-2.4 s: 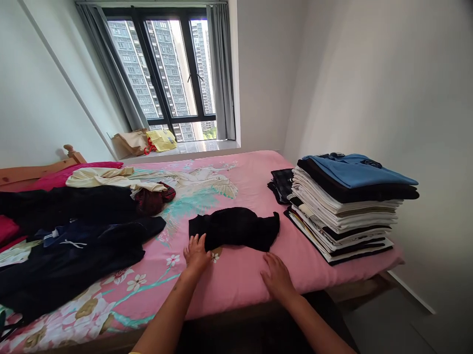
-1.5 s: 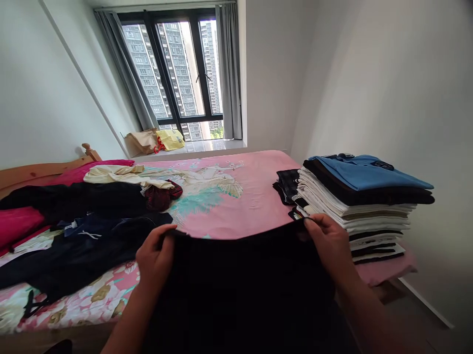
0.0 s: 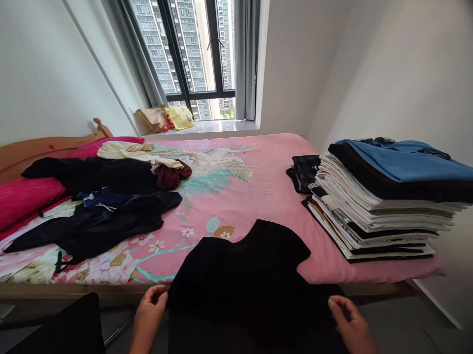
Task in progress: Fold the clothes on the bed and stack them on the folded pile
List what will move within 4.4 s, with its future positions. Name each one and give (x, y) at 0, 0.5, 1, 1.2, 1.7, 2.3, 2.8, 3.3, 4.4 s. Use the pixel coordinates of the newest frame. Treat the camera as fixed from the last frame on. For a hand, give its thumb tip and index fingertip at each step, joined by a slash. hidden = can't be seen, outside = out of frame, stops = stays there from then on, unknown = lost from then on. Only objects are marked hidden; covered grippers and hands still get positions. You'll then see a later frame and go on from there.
black T-shirt: (248, 285) (247, 278) (245, 272) (245, 273) (237, 269) (242, 211) (232, 211) (227, 181) (269, 242)
left hand: (170, 286)/(167, 287) (199, 256)/(199, 249) (187, 260)/(188, 259) (193, 263)/(192, 261) (177, 268)/(178, 262) (149, 185)/(151, 181) (142, 191)/(145, 188) (237, 244)/(242, 225) (229, 281)/(225, 285)
right hand: (330, 299)/(331, 301) (284, 233)/(282, 228) (280, 226)/(276, 223) (273, 234)/(271, 230) (295, 225)/(295, 225) (352, 151)/(343, 145) (328, 148)/(318, 147) (275, 145)/(274, 145) (320, 286)/(324, 293)

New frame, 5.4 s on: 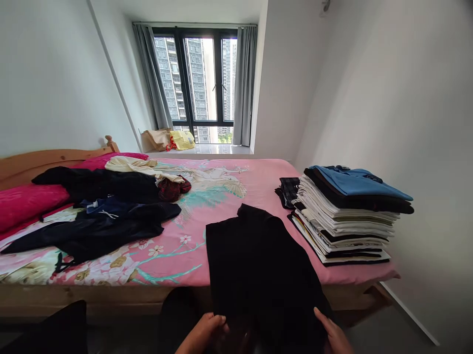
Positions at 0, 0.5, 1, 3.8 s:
black T-shirt: (260, 275) (260, 260) (260, 241) (271, 180)

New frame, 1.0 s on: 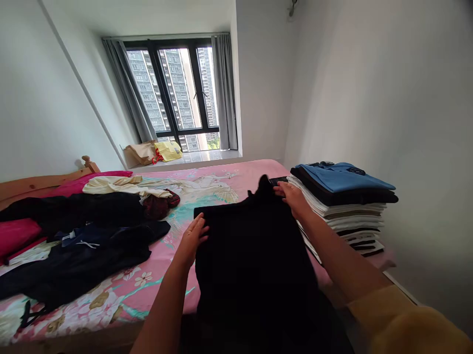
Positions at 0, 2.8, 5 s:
black T-shirt: (253, 261) (253, 195) (228, 256)
left hand: (203, 224)/(207, 220) (174, 197)/(176, 197) unknown
right hand: (286, 185)/(281, 186) (306, 176)/(299, 177) (187, 248)/(189, 238)

